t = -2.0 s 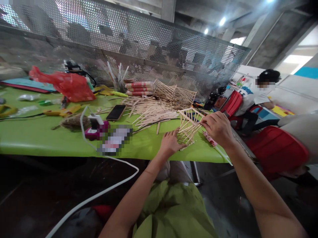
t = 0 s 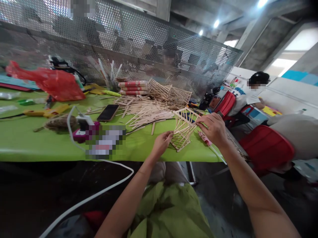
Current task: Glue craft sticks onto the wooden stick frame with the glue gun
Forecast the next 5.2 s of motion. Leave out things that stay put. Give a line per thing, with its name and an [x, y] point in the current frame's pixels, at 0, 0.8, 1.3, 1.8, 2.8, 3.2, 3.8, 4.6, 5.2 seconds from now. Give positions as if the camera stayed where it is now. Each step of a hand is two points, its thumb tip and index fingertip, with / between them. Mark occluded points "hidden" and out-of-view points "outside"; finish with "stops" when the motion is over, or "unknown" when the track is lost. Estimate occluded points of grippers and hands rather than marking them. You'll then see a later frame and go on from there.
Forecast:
left hand: [172, 133]/[175, 133] [172, 134]/[175, 134] [172, 134]/[175, 134] [172, 135]/[175, 134] [175, 141]/[175, 130] stops
right hand: [196, 122]/[196, 124] [196, 122]/[197, 123] [196, 122]/[197, 123] [205, 117]/[205, 122] [195, 122]/[196, 123] stops

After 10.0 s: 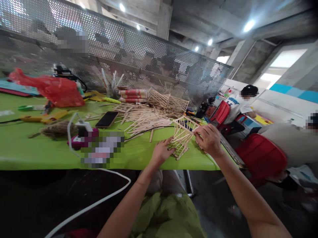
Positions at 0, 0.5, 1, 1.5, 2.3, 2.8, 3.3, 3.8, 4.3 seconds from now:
right hand: [194, 131]/[194, 133] [193, 131]/[194, 135] [194, 131]/[193, 133] [197, 128]/[197, 130] [193, 129]/[195, 130] [192, 130]/[194, 130] [193, 129]/[196, 131] [195, 134]/[195, 133] [179, 146]/[187, 139]

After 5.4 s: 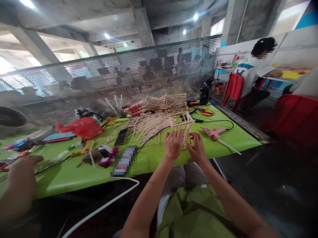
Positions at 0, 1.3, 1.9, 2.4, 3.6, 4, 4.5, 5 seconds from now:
left hand: [182, 132]/[183, 133] [188, 121]/[190, 125] [186, 122]/[189, 124] stops

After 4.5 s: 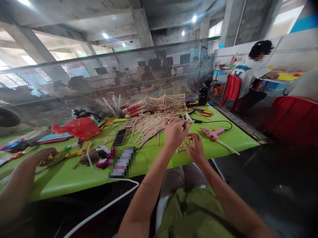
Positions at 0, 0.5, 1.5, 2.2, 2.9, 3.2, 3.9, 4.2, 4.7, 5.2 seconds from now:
left hand: [185, 124]/[189, 124] [185, 124]/[189, 124] [185, 124]/[189, 125] [187, 124]/[189, 124] [184, 123]/[189, 122] [176, 124]/[178, 119] [173, 138]/[172, 128] [179, 141]/[179, 131] [184, 142]/[181, 131] [184, 141]/[180, 135]
right hand: [185, 142]/[187, 136] [185, 142]/[187, 136] [185, 142]/[187, 135] [185, 142]/[187, 136] [185, 142]/[187, 136] [191, 138]/[193, 132] [190, 121]/[187, 123] [191, 120]/[189, 121] [197, 121]/[192, 116] [188, 124]/[186, 123]

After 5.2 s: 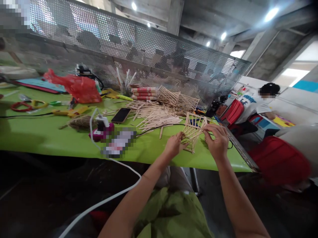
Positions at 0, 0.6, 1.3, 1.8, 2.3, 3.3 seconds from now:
left hand: [186, 144]/[184, 136] [186, 137]/[184, 131] [188, 125]/[189, 124] [186, 126]/[188, 127] [183, 140]/[183, 129] [184, 148]/[185, 136]
right hand: [204, 129]/[202, 128] [209, 130]/[206, 129] [208, 130]/[206, 130] [207, 130]/[206, 130] [208, 130]/[207, 128] [186, 143]/[192, 134]

